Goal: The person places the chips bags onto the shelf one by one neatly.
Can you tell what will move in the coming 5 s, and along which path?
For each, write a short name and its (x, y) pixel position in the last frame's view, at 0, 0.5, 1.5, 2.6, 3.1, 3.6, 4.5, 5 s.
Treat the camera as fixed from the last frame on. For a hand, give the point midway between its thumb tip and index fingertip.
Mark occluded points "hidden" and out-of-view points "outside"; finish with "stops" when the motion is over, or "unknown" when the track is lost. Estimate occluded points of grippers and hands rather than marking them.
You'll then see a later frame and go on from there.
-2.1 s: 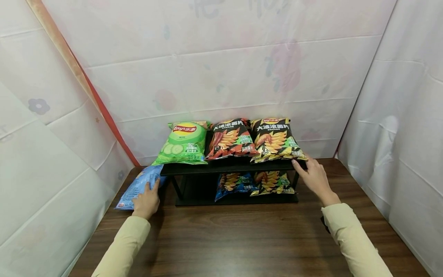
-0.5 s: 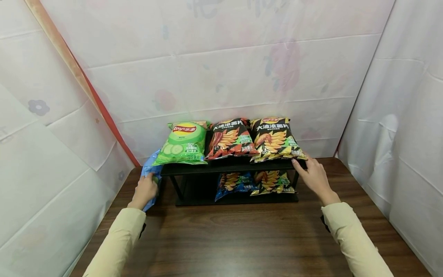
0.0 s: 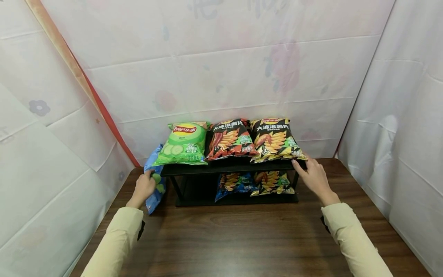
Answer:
light blue Lay's chips bag: (154, 179) (158, 178) (153, 180) (148, 188) (147, 191) stops
left hand: (145, 174) (142, 172) (137, 179) (135, 193) (133, 197) (146, 201) (143, 201) (146, 204)

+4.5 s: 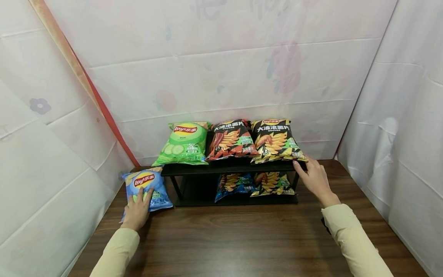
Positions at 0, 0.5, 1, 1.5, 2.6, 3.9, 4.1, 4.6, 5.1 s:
light blue Lay's chips bag: (146, 192) (146, 192) (145, 192) (144, 192) (143, 191) (140, 197) (140, 199) (140, 202) (141, 204)

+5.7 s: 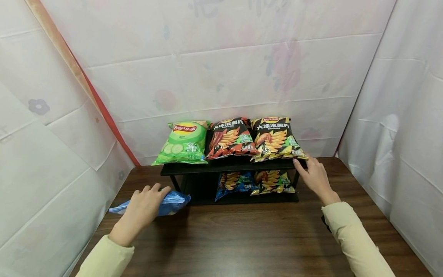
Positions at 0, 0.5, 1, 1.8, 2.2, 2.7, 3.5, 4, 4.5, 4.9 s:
light blue Lay's chips bag: (152, 203) (168, 198) (183, 193) (194, 190) (197, 189) stops
left hand: (157, 196) (168, 194) (178, 192) (186, 192) (189, 193) (193, 195) (199, 195) (199, 192) (204, 190) (203, 192)

